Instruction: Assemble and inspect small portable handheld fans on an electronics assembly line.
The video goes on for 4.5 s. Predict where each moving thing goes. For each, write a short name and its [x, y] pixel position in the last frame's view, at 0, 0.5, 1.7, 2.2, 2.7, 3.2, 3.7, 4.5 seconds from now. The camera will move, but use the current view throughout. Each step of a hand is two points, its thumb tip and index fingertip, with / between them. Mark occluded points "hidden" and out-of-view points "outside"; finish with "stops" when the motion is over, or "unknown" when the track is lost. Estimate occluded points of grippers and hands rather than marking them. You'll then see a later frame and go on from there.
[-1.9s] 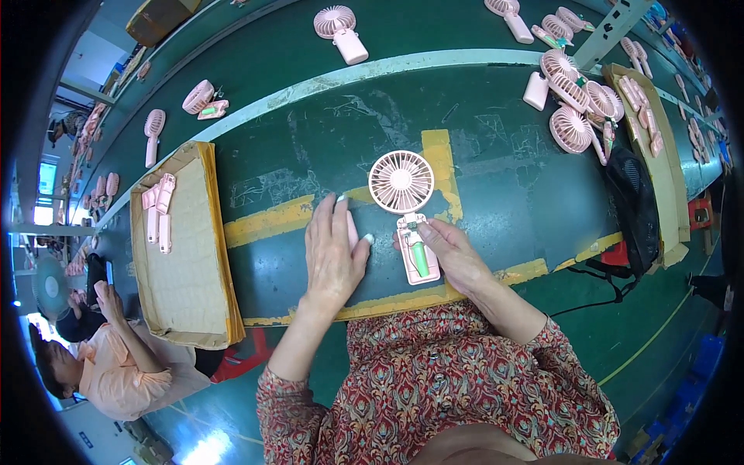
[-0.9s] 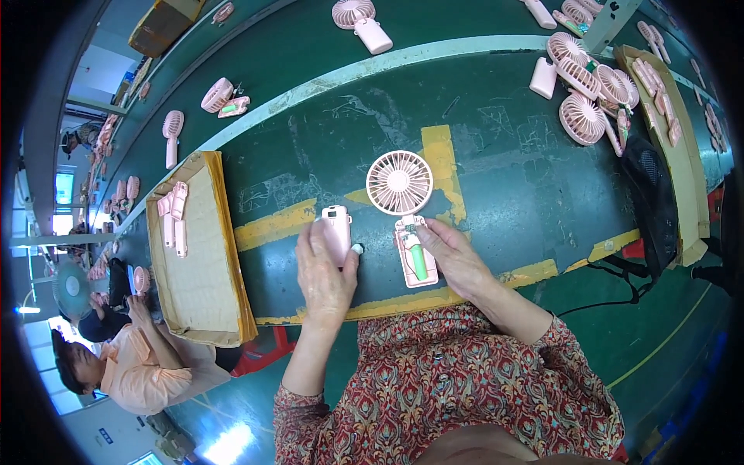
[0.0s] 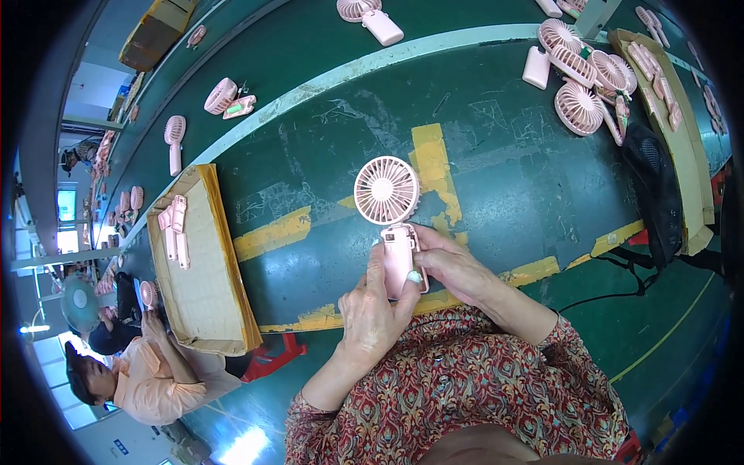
pink handheld fan: [394, 217] [391, 220] [414, 222] [418, 215] [421, 205] [424, 200] [407, 173] outside
pink handle cover: [398, 259] [399, 259] [403, 266] [409, 256] [410, 250] [413, 244] [410, 218] [387, 11]
left hand: [411, 282]/[375, 247] [413, 283]/[379, 249] [421, 275]/[417, 268] [425, 268]/[414, 266] [427, 269]/[414, 261] [426, 259]/[424, 257] [422, 239]/[430, 242] [398, 29]/[380, 15]
right hand: [417, 257]/[395, 228] [413, 267]/[393, 228] [412, 254]/[403, 224] [412, 249]/[406, 221] [419, 240]/[412, 214] [418, 230]/[414, 208] [410, 202]/[403, 189] [408, 179]/[397, 171]

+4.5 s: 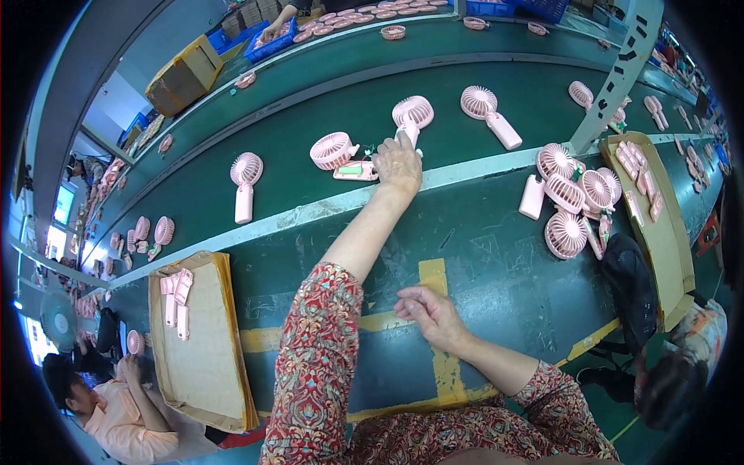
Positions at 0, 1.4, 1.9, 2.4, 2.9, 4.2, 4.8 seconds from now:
pink handheld fan: [410, 124] [451, 215] stops
pink handle cover: [407, 137] [438, 241] stops
pink handheld fan: [342, 157] [384, 301] [380, 381] [375, 389] [395, 364] [399, 355] [399, 352]
left hand: [413, 153]/[398, 136] [360, 292]/[342, 248] [368, 375]/[356, 320] [367, 358]/[350, 324] [381, 358]/[360, 338] [394, 370]/[396, 359] [389, 366]/[390, 360]
right hand: [410, 303]/[401, 294] [412, 316]/[410, 290] [408, 369]/[400, 368] [404, 398]/[394, 387] [405, 367]/[401, 369] [418, 347]/[405, 352] [422, 338]/[405, 349]

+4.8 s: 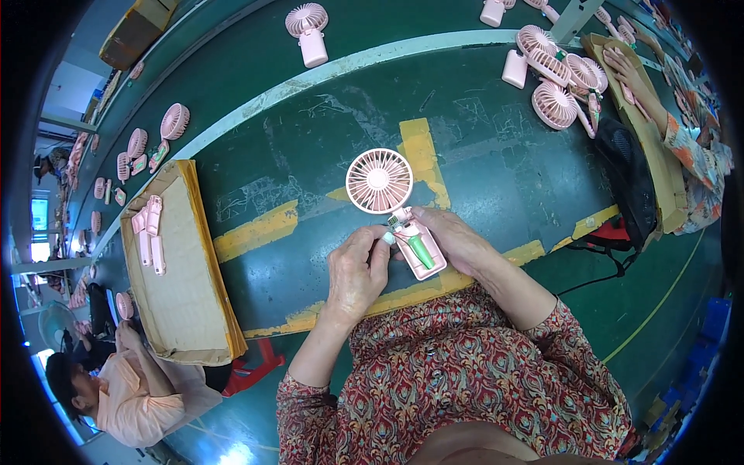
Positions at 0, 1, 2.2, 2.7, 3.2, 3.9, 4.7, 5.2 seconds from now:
left hand: [382, 242]/[383, 234] [384, 238]/[385, 234] [391, 253]/[404, 231] [388, 242]/[396, 230] [399, 235]/[402, 224] [394, 243]/[397, 224] [363, 270]/[370, 246] [171, 226]/[156, 219]
right hand: [417, 205]/[398, 223] [413, 217]/[396, 226] [406, 239]/[392, 227] [410, 227]/[393, 227] [403, 242]/[392, 234] [404, 231]/[388, 229] [404, 219]/[389, 227] [422, 217]/[408, 221]

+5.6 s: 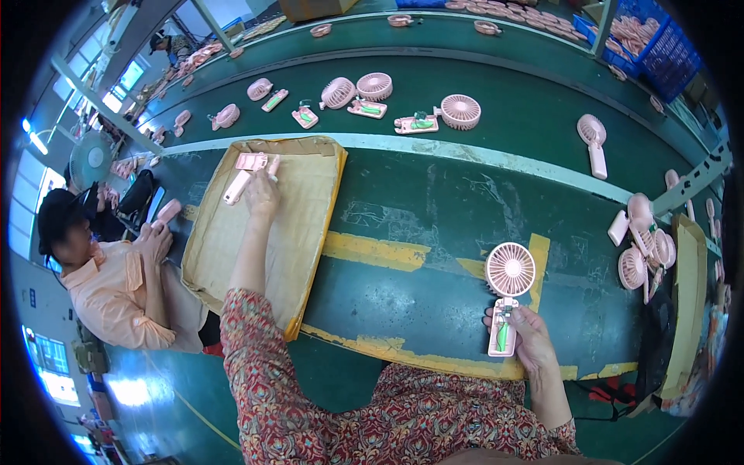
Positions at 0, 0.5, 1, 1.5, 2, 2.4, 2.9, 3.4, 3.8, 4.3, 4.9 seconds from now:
pink handheld fan: [507, 294] [503, 284] [501, 286] [500, 287] [496, 287] [498, 291] [512, 288] [534, 285] [529, 232] [517, 219] [509, 218]
pink handle cover: [273, 166] [455, 282] [466, 297] [497, 317] [500, 320] [502, 323] [508, 320] [524, 319] [525, 264] [518, 249] [509, 247]
left hand: [268, 178]/[265, 176] [431, 285]/[429, 271] [443, 318]/[436, 292] [480, 345]/[473, 303] [485, 348]/[477, 309] [483, 353]/[481, 312] [497, 340]/[480, 323] [506, 333]/[503, 327] [522, 277]/[519, 269] [514, 266]/[509, 254] [506, 262]/[502, 253]
right hand: [515, 309]/[499, 304] [507, 299]/[492, 295] [505, 305]/[490, 298] [503, 319]/[492, 295] [496, 331]/[488, 294] [500, 317]/[492, 296] [514, 312]/[501, 296] [530, 311]/[520, 289] [519, 256]/[516, 239] [509, 238]/[505, 232] [501, 236]/[494, 231]

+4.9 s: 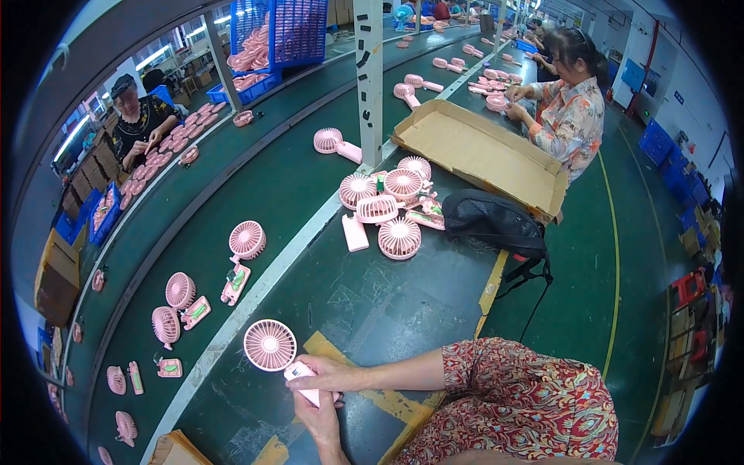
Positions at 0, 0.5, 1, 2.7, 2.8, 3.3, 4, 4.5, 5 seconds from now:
pink handheld fan: [284, 359] [270, 365] [265, 414] [262, 413] [263, 412] [262, 418] [193, 399] [155, 316] [175, 316]
pink handle cover: [303, 382] [293, 387] [289, 432] [286, 432] [286, 431] [287, 436] [214, 417] [160, 330] [179, 339]
pink handheld fan: [166, 339] [166, 339] [166, 339] [166, 339] [166, 339] [166, 339] [166, 339] [166, 339] [209, 283]
left hand: [320, 382]/[313, 377] [329, 388]/[313, 380] [337, 380]/[313, 371] [335, 379]/[311, 368] [334, 378]/[312, 368] [335, 385]/[307, 373] [248, 384]/[246, 371] [193, 322]/[175, 318] [213, 297]/[212, 300]
right hand: [292, 383]/[290, 375] [290, 381]/[287, 377] [301, 366]/[293, 364] [299, 363]/[291, 360] [299, 364]/[291, 361] [298, 373]/[291, 369] [294, 370]/[285, 370] [297, 388]/[286, 384] [295, 389]/[284, 386]

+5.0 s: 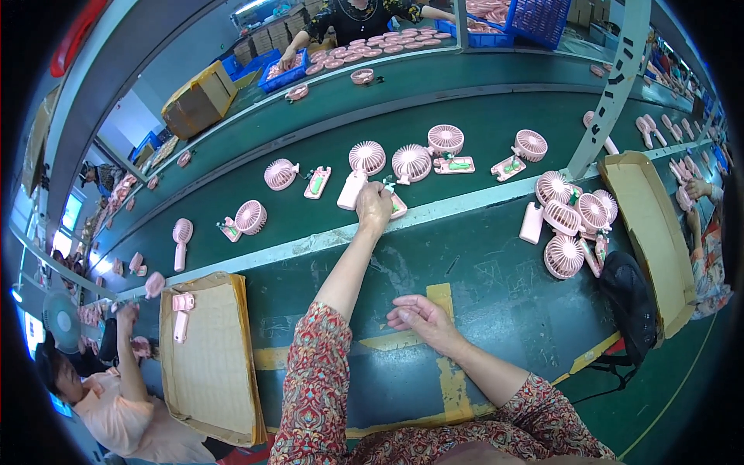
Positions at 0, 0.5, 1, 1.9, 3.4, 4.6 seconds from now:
pink handheld fan: [403, 178] [395, 286] [402, 304] [394, 308] [414, 296] [403, 294]
left hand: [385, 191]/[382, 192] [402, 324]/[400, 319] [402, 304]/[366, 270] [319, 308]/[360, 282] [385, 321]/[381, 304] [390, 323]/[390, 316]
right hand: [403, 312]/[394, 303] [409, 302]/[391, 311] [392, 367]/[386, 359] [395, 329]/[396, 338] [412, 317]/[403, 321] [420, 297]/[401, 311]

